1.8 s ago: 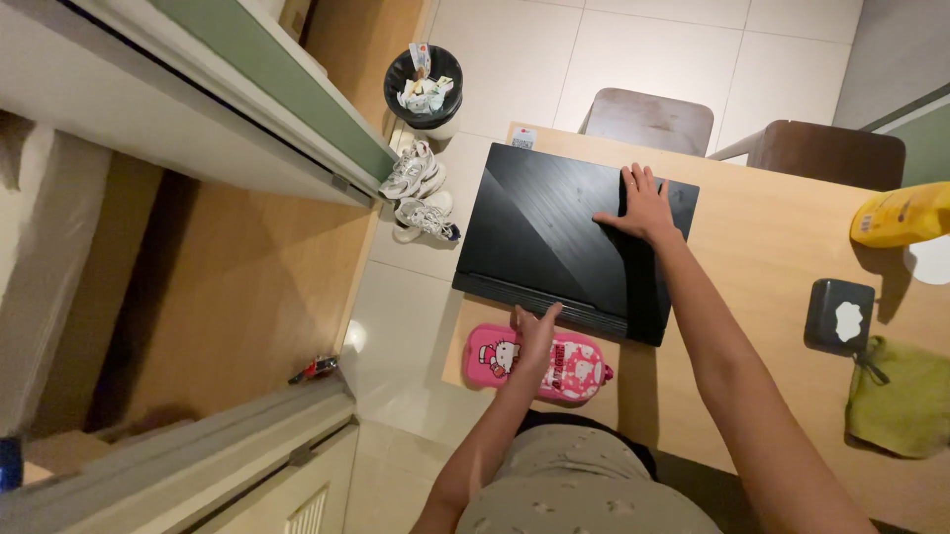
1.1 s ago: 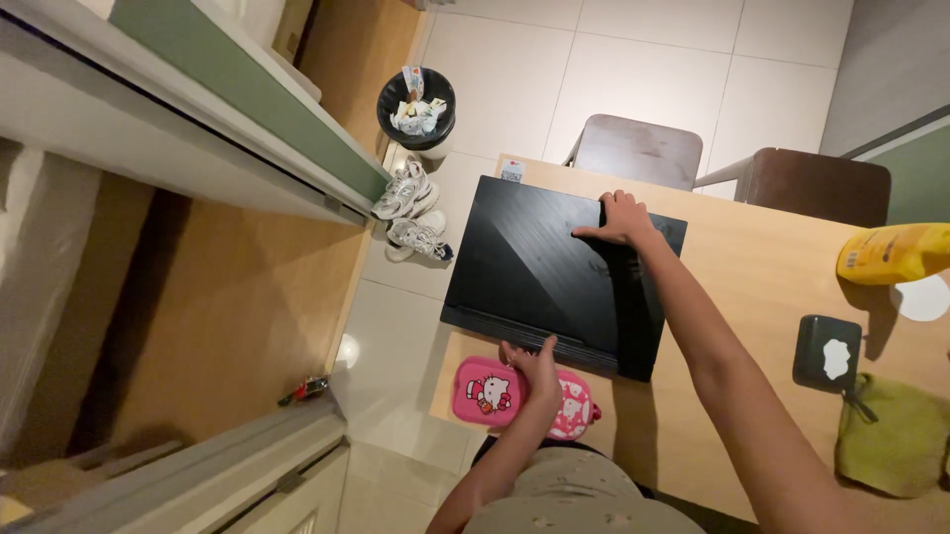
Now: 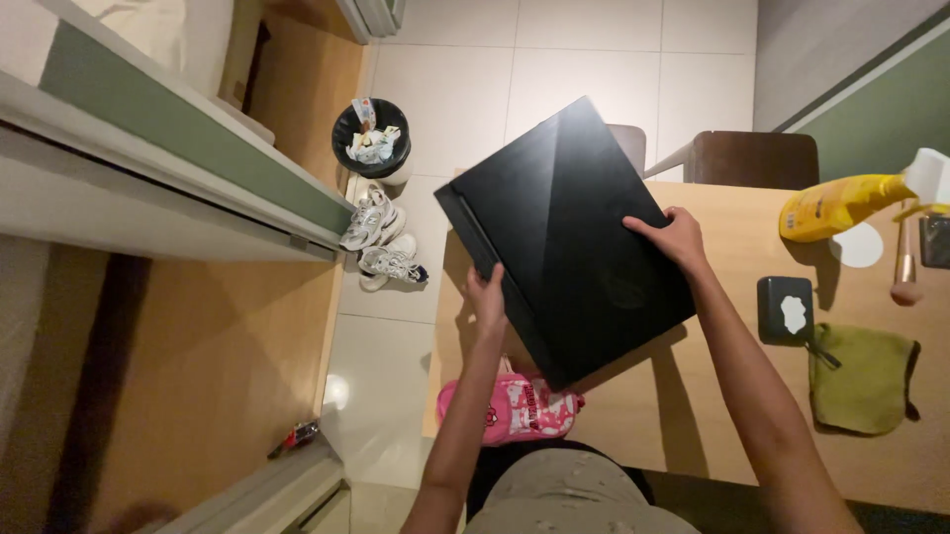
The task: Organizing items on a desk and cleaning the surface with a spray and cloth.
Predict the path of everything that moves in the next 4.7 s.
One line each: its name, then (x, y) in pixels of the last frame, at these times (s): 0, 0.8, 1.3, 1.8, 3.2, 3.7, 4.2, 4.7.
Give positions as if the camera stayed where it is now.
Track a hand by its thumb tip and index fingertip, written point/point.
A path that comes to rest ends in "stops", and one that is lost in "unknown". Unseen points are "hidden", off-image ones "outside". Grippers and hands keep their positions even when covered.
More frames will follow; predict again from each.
black laptop: (567, 242) (593, 245) (593, 256) (596, 258) (578, 268) (576, 269) (587, 263) (587, 251)
left hand: (499, 264)/(490, 259) (605, 183)/(595, 153) (614, 212)/(611, 185) (616, 215)/(614, 189) (551, 345)/(552, 317) (548, 344)/(537, 325) (548, 354)/(533, 349) (545, 348)/(531, 332)
right hand: (627, 223)/(655, 230) (578, 324)/(578, 331) (558, 331)/(555, 334) (561, 332)/(557, 336) (569, 352)/(568, 319) (572, 348)/(570, 321) (587, 332)/(584, 310) (615, 169)/(620, 159)

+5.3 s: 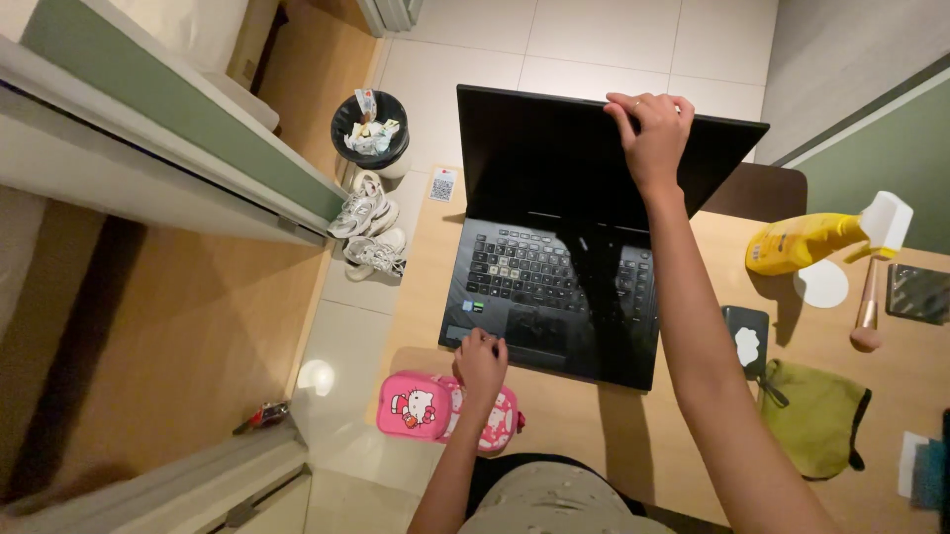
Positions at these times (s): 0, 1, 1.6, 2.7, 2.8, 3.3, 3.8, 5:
black laptop: (568, 233) (579, 221) (579, 221) (566, 209) stops
pink Hello Kitty pencil case: (445, 411) (459, 395) (456, 390) (524, 397) (524, 397) (524, 397) (524, 397) (544, 394)
left hand: (503, 341)/(495, 344) (485, 370)/(478, 344) (447, 369)/(419, 362) (513, 297)/(510, 274) (513, 291)/(513, 268) (520, 299)/(519, 272) (509, 293)/(508, 287) (548, 374)/(531, 358)
right hand: (607, 105)/(611, 99) (532, 339)/(530, 323) (509, 389)/(519, 362) (524, 306)/(544, 276) (521, 300)/(540, 270) (538, 310)/(554, 281) (573, 331)/(585, 311) (585, 387)/(601, 365)

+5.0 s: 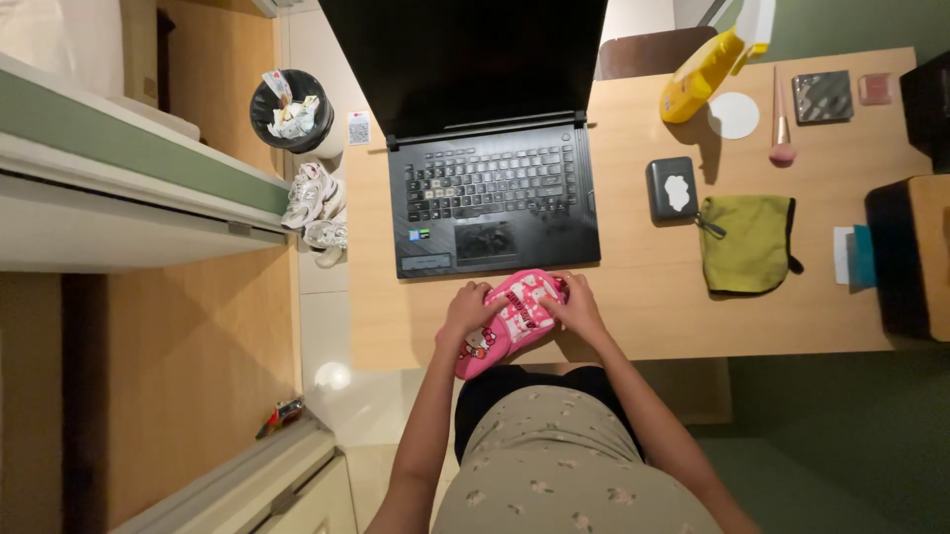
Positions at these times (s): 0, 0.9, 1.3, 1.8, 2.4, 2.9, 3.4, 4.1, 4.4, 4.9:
pink Hello Kitty pencil case: (506, 319) (613, 224) (619, 191) (618, 189) (622, 187) (623, 186) (614, 179) stops
dark power bank with white sticker: (672, 190) (672, 190) (672, 190) (672, 190) (672, 190) (665, 190) (676, 185) (661, 235) (611, 223) (617, 248)
left hand: (507, 301)/(490, 292) (593, 216)/(588, 219) (601, 181)/(586, 182) (619, 194)/(589, 178) (622, 191)/(591, 176) (639, 210)/(604, 183) (644, 237)/(622, 209) (696, 265)/(664, 190) (648, 238)/(598, 202) (642, 268)/(608, 216)
right hand: (540, 300)/(551, 276) (628, 262)/(642, 225) (635, 222)/(649, 190) (638, 218)/(657, 187) (646, 214)/(660, 185) (672, 228)/(664, 150) (680, 221)/(673, 150) (675, 204)/(649, 223) (645, 238)/(619, 253) (618, 254)/(619, 240)

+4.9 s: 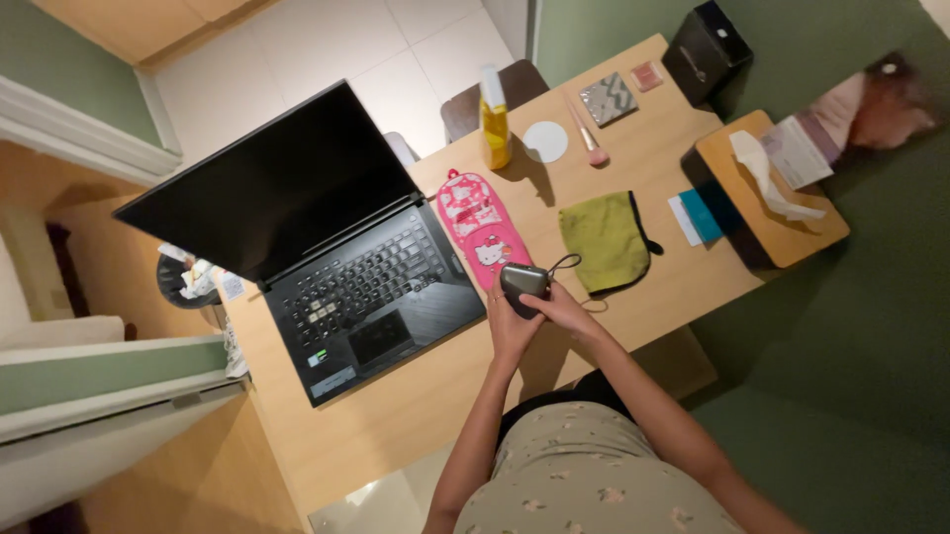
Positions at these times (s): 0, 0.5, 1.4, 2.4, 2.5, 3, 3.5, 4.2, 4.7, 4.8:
dark power bank with white sticker: (524, 288) (619, 232) (728, 94) (701, 103) (700, 103) (707, 93) (702, 100) (728, 79) (746, 64) (746, 64)
left hand: (545, 306)/(494, 271) (647, 247)/(612, 202) (743, 111)/(720, 56) (721, 109)/(698, 74) (722, 106)/(697, 75) (732, 90)/(712, 75) (736, 95)/(711, 88) (732, 96)/(720, 82) (642, 138)/(629, 126) (638, 137)/(626, 125)
right hand: (523, 297)/(523, 281) (629, 233)/(631, 219) (749, 71)/(771, 50) (728, 74)/(745, 57) (726, 76)/(744, 58) (750, 59)/(760, 39) (755, 68)/(749, 54) (761, 73)/(759, 56) (678, 98)/(675, 87) (657, 111)/(654, 100)

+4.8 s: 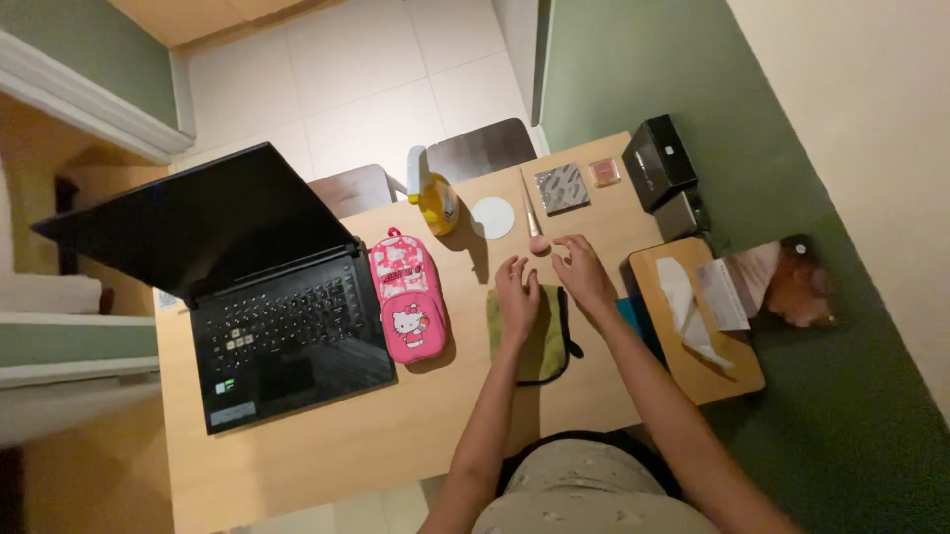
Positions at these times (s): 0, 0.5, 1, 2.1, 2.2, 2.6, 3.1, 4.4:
pink makeup brush: (533, 218) (514, 192) (533, 206) (510, 264) (509, 259) (500, 254) (496, 254) (502, 282)
silver patterned square palette: (563, 188) (563, 188) (563, 188) (563, 188) (563, 188) (544, 169) (544, 190) (531, 295)
left hand: (533, 274)/(525, 259) (526, 275)/(520, 262) (525, 269)/(521, 260) (521, 287)/(526, 280) (519, 285)/(522, 278) (515, 283)/(515, 273) (512, 279)/(513, 271) (532, 299)/(529, 284)
right hand: (555, 255)/(556, 242) (514, 237)/(533, 214) (551, 222)/(560, 212) (526, 257)/(532, 248) (534, 246)/(547, 233) (530, 201)/(559, 167) (536, 217)/(562, 182) (526, 326)/(541, 285)

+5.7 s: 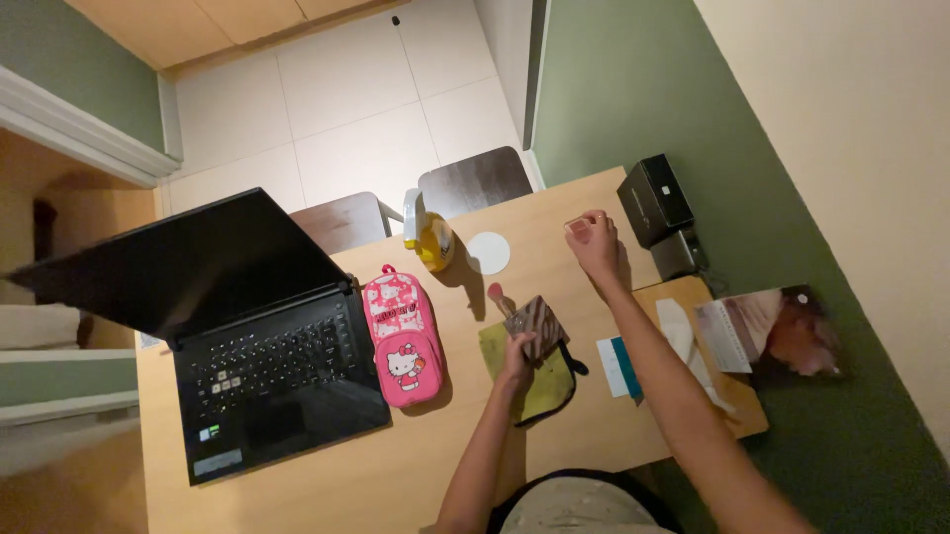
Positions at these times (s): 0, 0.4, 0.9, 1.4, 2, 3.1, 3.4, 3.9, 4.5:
pink makeup brush: (508, 310) (502, 315) (507, 337) (511, 346) (520, 371) (548, 382) (554, 374) (552, 373) (543, 373)
silver patterned square palette: (536, 326) (532, 332) (539, 350) (556, 368) (565, 396) (598, 399) stops
small pink blush compact: (580, 230) (554, 314) (551, 364) (561, 366) (565, 389) (612, 402) (620, 397) (622, 393) (637, 402)
left hand: (530, 333)/(529, 327) (510, 320)/(534, 306) (533, 351)/(543, 339) (543, 362)/(547, 356) (553, 397)/(547, 376) (582, 407)/(566, 394) (588, 398)/(570, 384) (587, 397)/(570, 383) (573, 398)/(557, 388)
right hand: (568, 231)/(586, 214) (543, 328)/(563, 303) (538, 380)/(550, 357) (572, 382)/(599, 358) (578, 409)/(603, 381) (627, 417)/(634, 407) (631, 410)/(641, 402) (633, 404)/(642, 396) (653, 419)/(659, 408)

